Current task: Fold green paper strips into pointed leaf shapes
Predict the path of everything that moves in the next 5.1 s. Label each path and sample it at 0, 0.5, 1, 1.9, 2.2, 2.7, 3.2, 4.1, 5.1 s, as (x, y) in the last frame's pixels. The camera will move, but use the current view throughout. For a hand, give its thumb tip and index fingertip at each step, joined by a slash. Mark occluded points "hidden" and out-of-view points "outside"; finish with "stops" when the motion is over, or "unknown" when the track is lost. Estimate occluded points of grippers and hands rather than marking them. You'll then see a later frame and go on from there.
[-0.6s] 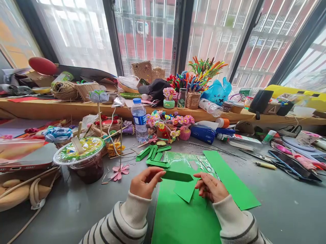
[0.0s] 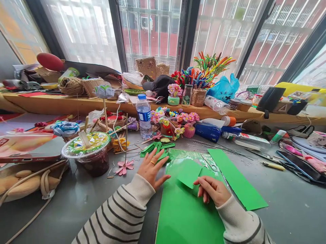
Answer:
green paper strip: (197, 181) (197, 181) (197, 181) (190, 190) (190, 191) (195, 188) (200, 177) (185, 187) (187, 186)
green paper rectangle: (190, 174) (187, 166) (187, 166) (185, 163) (182, 164) (177, 165) stops
right hand: (199, 178)/(195, 186) (194, 185)/(192, 192) (194, 186)/(192, 193) (184, 210)/(181, 180) (185, 214)/(182, 183) (196, 202)/(190, 176) (203, 186)/(196, 170) (196, 182)/(202, 189) (198, 188)/(191, 183)

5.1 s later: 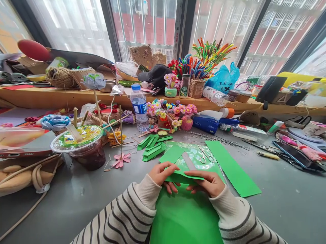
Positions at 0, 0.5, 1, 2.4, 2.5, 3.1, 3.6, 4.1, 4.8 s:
green paper strip: (183, 177) (183, 176) (183, 176) (191, 201) (191, 202) (191, 203) (191, 204) (192, 204) (190, 190)
left hand: (177, 164)/(179, 170) (181, 174)/(178, 170) (181, 175)/(178, 172) (190, 181)/(183, 184) (191, 184)/(184, 187) (190, 182)/(184, 187) (191, 182)/(186, 188) (191, 183)/(187, 187) (186, 173)/(182, 180)
right hand: (194, 178)/(187, 174) (191, 175)/(187, 173) (190, 176)/(188, 174) (188, 176)/(189, 181) (189, 176)/(191, 180) (190, 175)/(191, 181) (190, 175)/(193, 182) (191, 175)/(194, 181) (186, 181)/(189, 188)

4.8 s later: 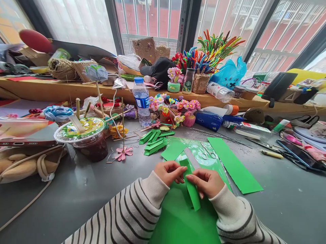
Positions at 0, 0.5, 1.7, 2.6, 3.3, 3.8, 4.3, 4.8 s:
green paper strip: (191, 184) (192, 185) (181, 171) (179, 165) (176, 192) (179, 190) (180, 199) (179, 205)
left hand: (188, 168)/(183, 174) (187, 168)/(183, 175) (176, 159)/(173, 167) (186, 168)/(182, 171) (185, 182)/(184, 178) (188, 179)/(180, 179) (190, 178)/(182, 181) (192, 184)/(182, 185)
right hand: (187, 176)/(190, 183) (187, 176)/(193, 183) (187, 179)/(189, 178) (191, 172)/(193, 174) (188, 176)/(188, 180) (189, 174)/(192, 179) (190, 173)/(192, 186) (188, 176)/(191, 186)

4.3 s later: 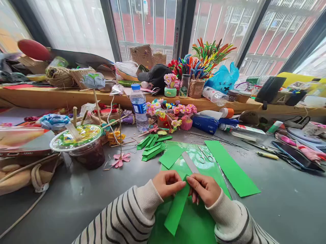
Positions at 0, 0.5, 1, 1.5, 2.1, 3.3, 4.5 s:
green paper strip: (178, 205) (177, 212) (180, 214) (180, 204) (180, 207) (180, 207) (186, 189)
left hand: (188, 183)/(180, 186) (189, 190)/(180, 191) (188, 188)/(182, 188) (186, 179)/(182, 179) (184, 177)/(182, 181) (187, 183)/(180, 185) (188, 187)/(183, 188)
right hand: (188, 178)/(190, 191) (185, 181)/(189, 191) (186, 180)/(189, 192) (185, 184)/(193, 192) (185, 184)/(189, 195) (188, 178)/(190, 190) (198, 169)/(198, 178)

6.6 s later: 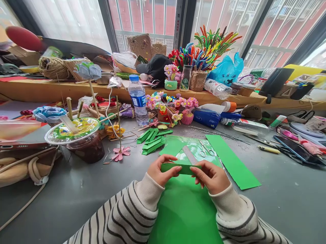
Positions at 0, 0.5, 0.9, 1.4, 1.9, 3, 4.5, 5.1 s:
green paper strip: (181, 169) (185, 182) (185, 168) (185, 168) (184, 168) (183, 165) (184, 168) (186, 174)
left hand: (182, 167)/(176, 160) (188, 180)/(185, 178) (186, 170)/(183, 172) (188, 175)/(185, 177) (187, 173)/(184, 177) (185, 169)/(183, 172) (186, 175)/(182, 178) (187, 176)/(183, 177)
right hand: (192, 170)/(193, 171) (198, 162)/(199, 165) (189, 172)/(190, 177) (191, 169)/(194, 174) (189, 170)/(192, 174) (188, 172)/(192, 180) (188, 174)/(191, 178) (188, 173)/(190, 177)

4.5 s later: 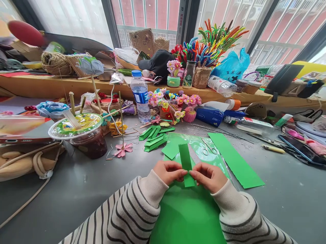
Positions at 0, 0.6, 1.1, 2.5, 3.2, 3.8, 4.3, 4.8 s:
green paper strip: (186, 165) (189, 171) (188, 168) (192, 171) (190, 170) (191, 171) (192, 168) (186, 188)
left hand: (189, 172)/(184, 175) (189, 173)/(186, 175) (189, 171)/(184, 173) (186, 171)/(194, 167) (184, 171)/(191, 170) (185, 170)/(190, 170) (184, 169)/(188, 170) (193, 175)/(191, 181)
right hand: (190, 171)/(194, 175) (191, 171)/(192, 174) (190, 172)/(192, 175) (198, 171)/(192, 169) (197, 171)/(192, 170) (201, 170)/(196, 170) (208, 163)/(204, 165) (196, 168)/(195, 172)

